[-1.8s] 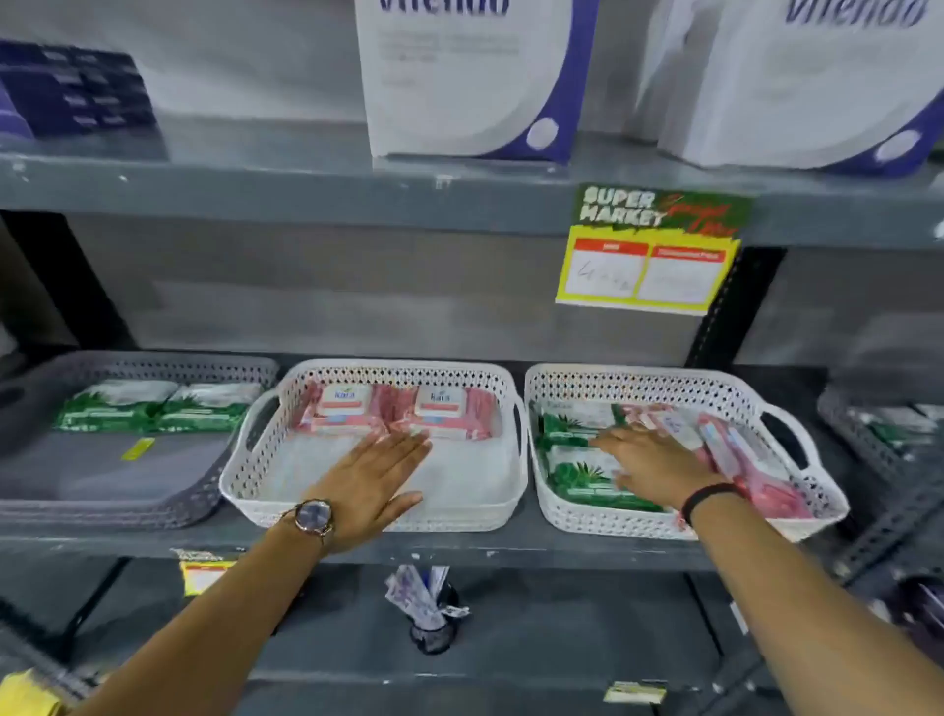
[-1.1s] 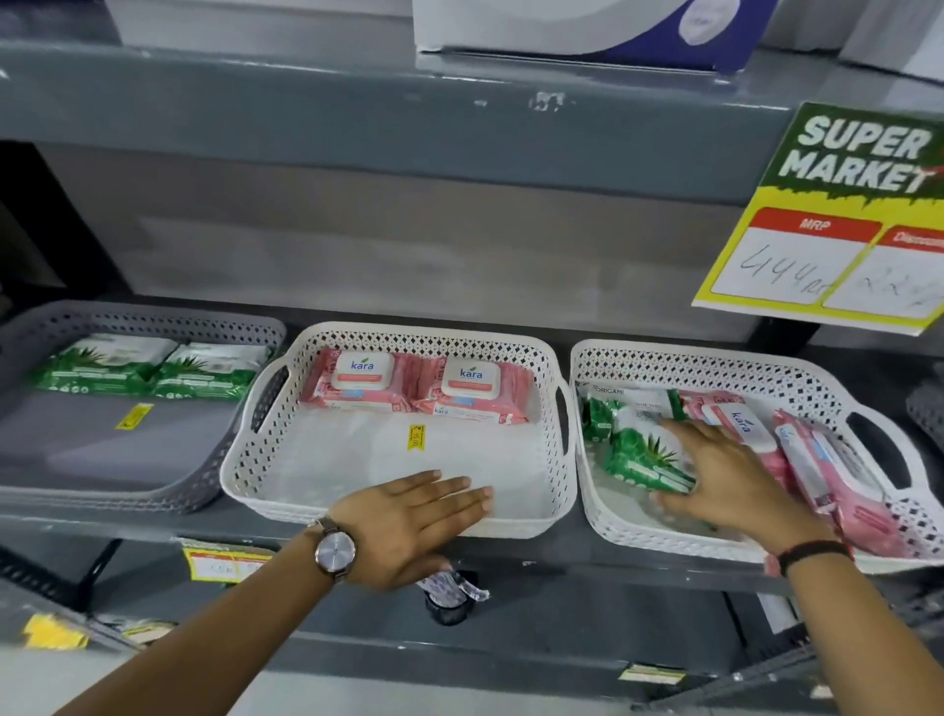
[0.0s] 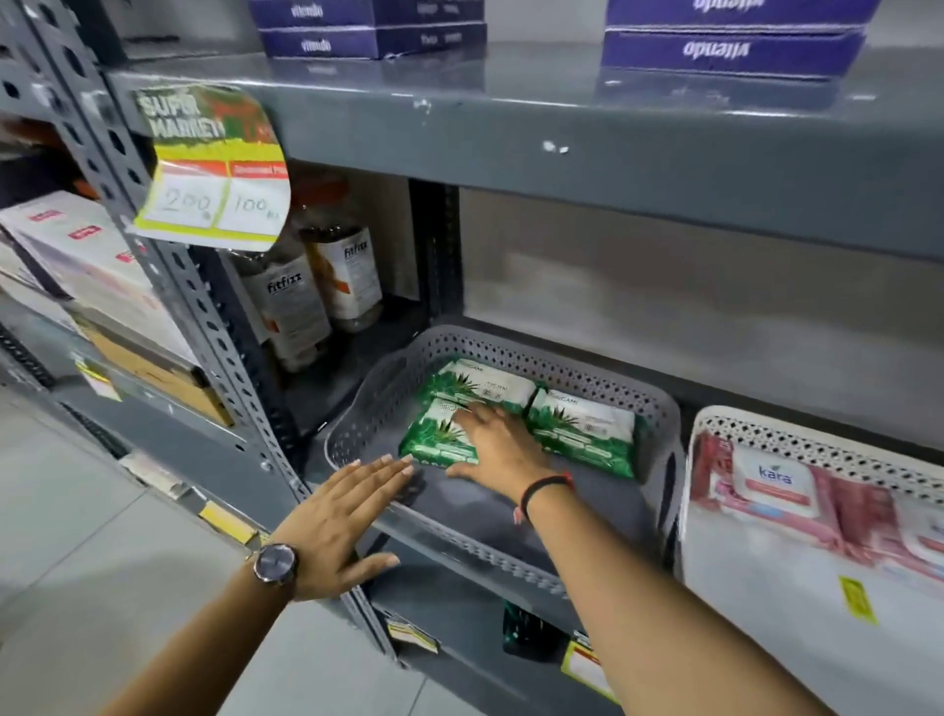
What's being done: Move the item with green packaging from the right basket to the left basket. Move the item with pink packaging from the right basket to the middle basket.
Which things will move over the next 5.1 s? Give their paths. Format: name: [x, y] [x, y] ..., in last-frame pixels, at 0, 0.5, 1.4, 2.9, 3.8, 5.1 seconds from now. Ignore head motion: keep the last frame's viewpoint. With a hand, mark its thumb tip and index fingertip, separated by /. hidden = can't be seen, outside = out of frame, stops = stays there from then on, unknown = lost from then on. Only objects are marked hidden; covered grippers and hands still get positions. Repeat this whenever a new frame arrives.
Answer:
green aloe wipes pack: [448, 435] [472, 444] stops
green aloe wipes pack: hidden hidden outside [584, 481] stops
pink Kara wipes pack: outside outside outside hidden outside [859, 597]
left hand: [409, 538]/[414, 456] [646, 607]/[653, 510] outside/[874, 634] [578, 586]/[578, 513] outside outside/[919, 640]
right hand: [447, 466]/[455, 409] [689, 436]/[679, 395] outside [632, 469]/[633, 412] outside outside

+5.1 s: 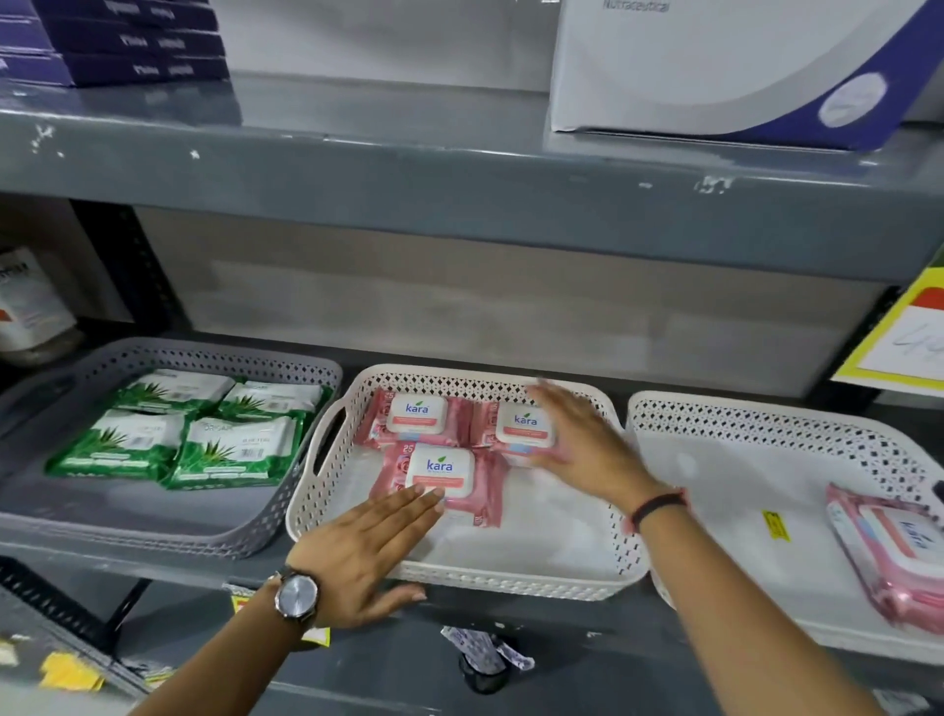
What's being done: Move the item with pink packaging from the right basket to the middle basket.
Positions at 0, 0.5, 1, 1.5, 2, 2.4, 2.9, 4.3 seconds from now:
pink Kara wipes pack: [440, 480] [440, 480] [440, 480] [440, 480] [437, 482] [407, 481] stops
pink Kara wipes pack: [895, 549] [842, 491] [780, 424] [534, 479] [534, 483] [522, 492] [513, 491] [513, 488]
left hand: [431, 575]/[441, 494] [434, 570]/[431, 504] [432, 572]/[441, 494] [431, 566]/[433, 507] [449, 513]/[459, 440] [408, 491]/[425, 435] [408, 488]/[424, 431] [433, 436]/[422, 397]

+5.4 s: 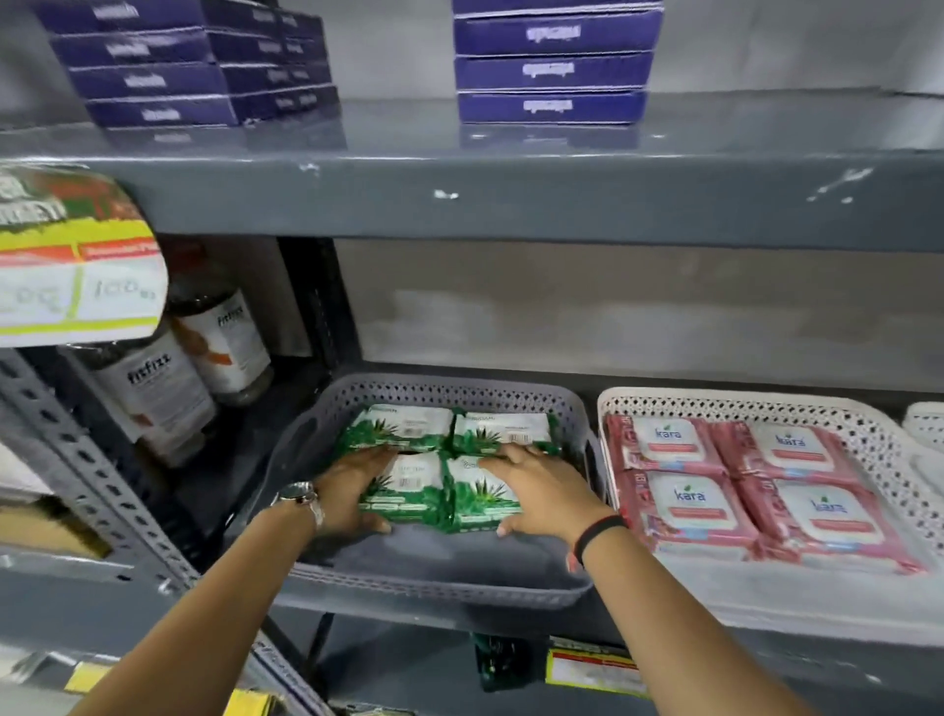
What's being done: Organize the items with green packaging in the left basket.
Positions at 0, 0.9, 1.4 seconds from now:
left hand: [404, 531]/[396, 440] [378, 516]/[398, 442] [412, 466]/[393, 425]
right hand: [496, 531]/[477, 453] [482, 528]/[467, 463] [459, 466]/[474, 428]

